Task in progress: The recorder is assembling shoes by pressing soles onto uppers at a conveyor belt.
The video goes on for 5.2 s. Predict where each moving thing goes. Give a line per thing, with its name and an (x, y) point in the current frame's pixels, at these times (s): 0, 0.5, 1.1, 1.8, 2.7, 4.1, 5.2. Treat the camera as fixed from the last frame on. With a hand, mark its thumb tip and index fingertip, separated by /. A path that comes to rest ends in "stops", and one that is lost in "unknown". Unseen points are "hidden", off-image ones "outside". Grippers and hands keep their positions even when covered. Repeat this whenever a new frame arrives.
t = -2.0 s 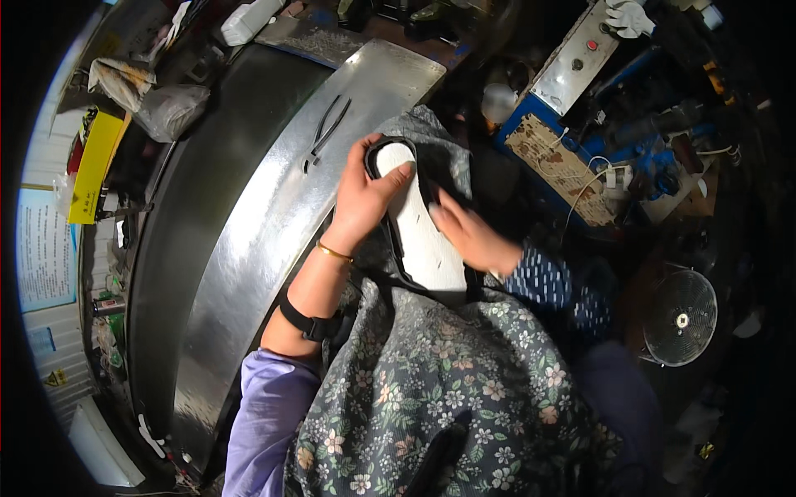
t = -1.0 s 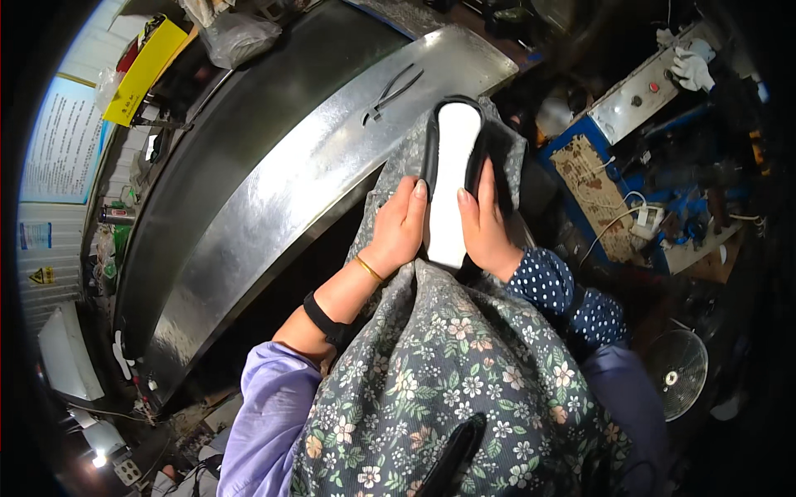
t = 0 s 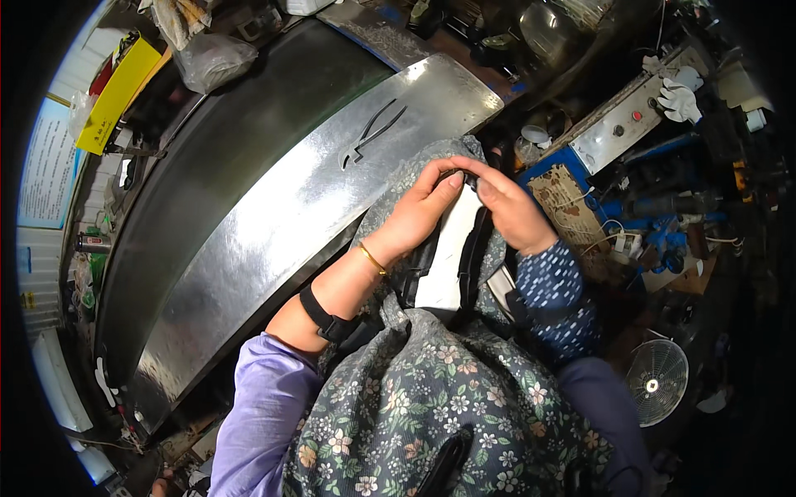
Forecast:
black shoe with white insole: (449, 244) (470, 260) (484, 258) (443, 16) hidden hidden hidden
left hand: (458, 179)/(465, 168) (491, 213)/(476, 173) (386, 158)/(368, 134) (389, 164)/(372, 143) (460, 240)/(451, 191) (464, 241)/(452, 192) (452, 249)/(444, 201)
right hand: (479, 181)/(456, 163) (508, 204)/(481, 170) (568, 257)/(537, 246) (394, 162)/(385, 158) unknown

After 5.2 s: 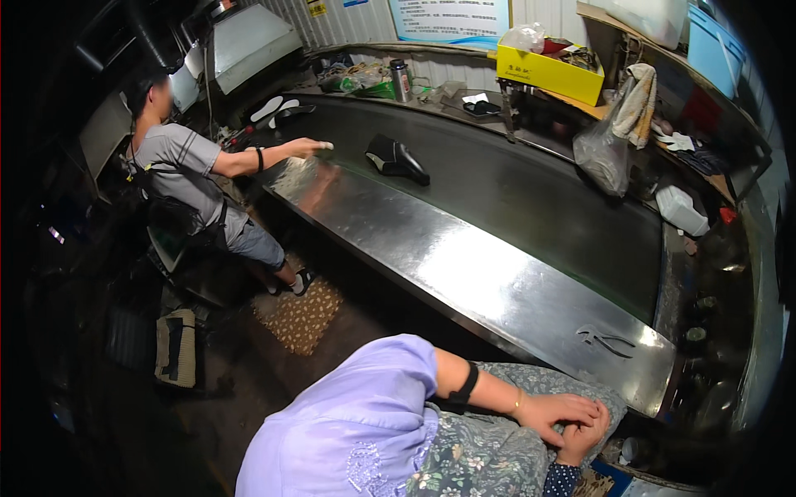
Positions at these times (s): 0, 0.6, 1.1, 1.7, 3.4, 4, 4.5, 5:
black shoe with white insole: (398, 160) (426, 163) (425, 161) (601, 342) (608, 464) (603, 461) (589, 454) (593, 456)
left hand: (558, 444)/(591, 423) (438, 201)/(416, 183) (431, 186)/(410, 179) (536, 376)/(566, 353) (600, 435)/(616, 414) (604, 420)/(617, 399) (592, 395)/(572, 388) (568, 407)/(563, 409)
right hand: (580, 416)/(582, 406) (583, 413)/(584, 403) (578, 399)/(580, 390) (674, 391)/(688, 380) (567, 457)/(573, 442) (577, 439)/(588, 437) (551, 428)/(588, 434) (554, 441)/(587, 443)

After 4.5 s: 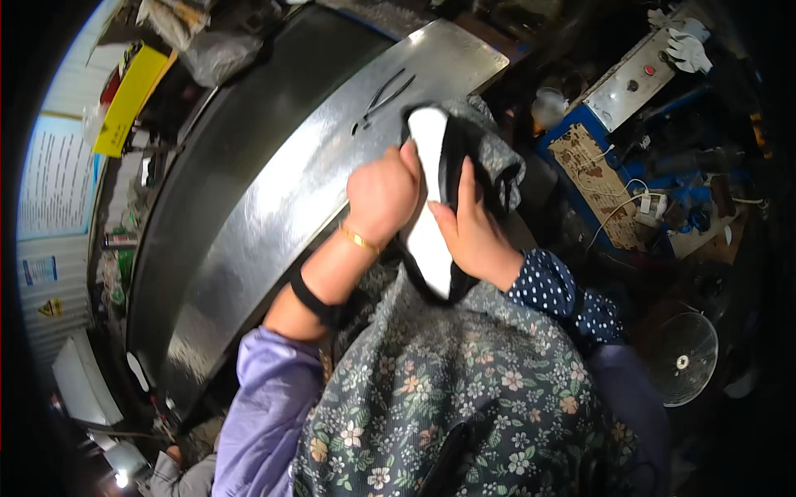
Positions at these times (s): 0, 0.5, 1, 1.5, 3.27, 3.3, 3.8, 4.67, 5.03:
black shoe with white insole: (432, 203) (441, 197) (447, 208) (434, 188) outside outside outside hidden hidden
left hand: (411, 148)/(397, 170) (412, 184)/(421, 186) (468, 125)/(468, 121) (458, 126)/(467, 116) (404, 121)/(389, 104) stops
right hand: (435, 209)/(470, 161) (454, 209)/(482, 164) (484, 113)/(456, 109) (481, 115)/(454, 111) (382, 124)/(362, 123) (379, 124)/(354, 122) (171, 75)/(199, 77) (242, 13)/(284, 62) (423, 14)/(438, 37)

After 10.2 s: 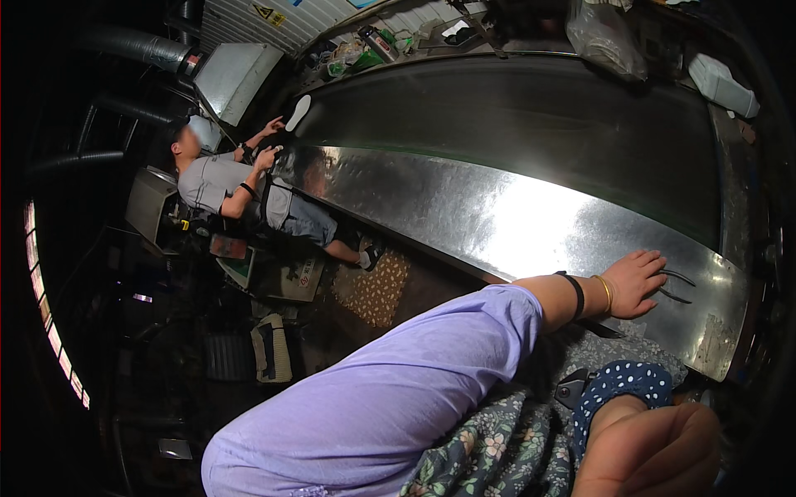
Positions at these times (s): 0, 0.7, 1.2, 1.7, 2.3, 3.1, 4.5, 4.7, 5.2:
right hand: outside outside outside outside outside outside (532, 496)/outside outside unknown

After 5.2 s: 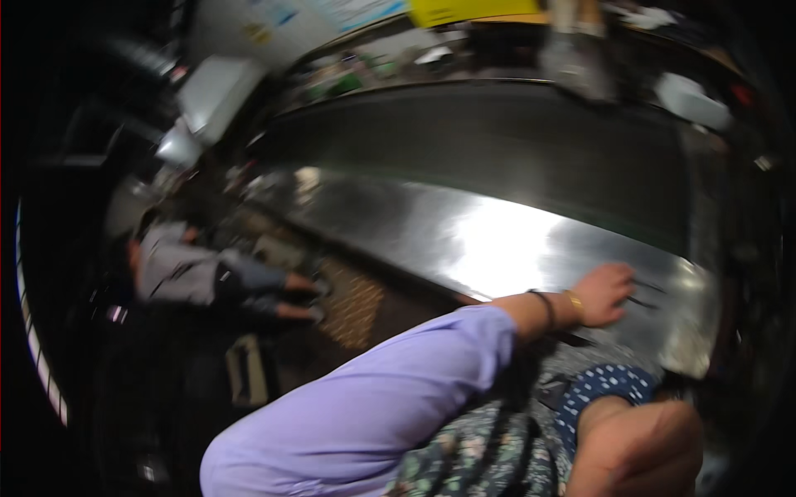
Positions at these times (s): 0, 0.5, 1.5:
left hand: (620, 313)/(630, 288) (606, 296)/(616, 272) (609, 286)/(615, 262)
right hand: outside outside outside/(453, 494)

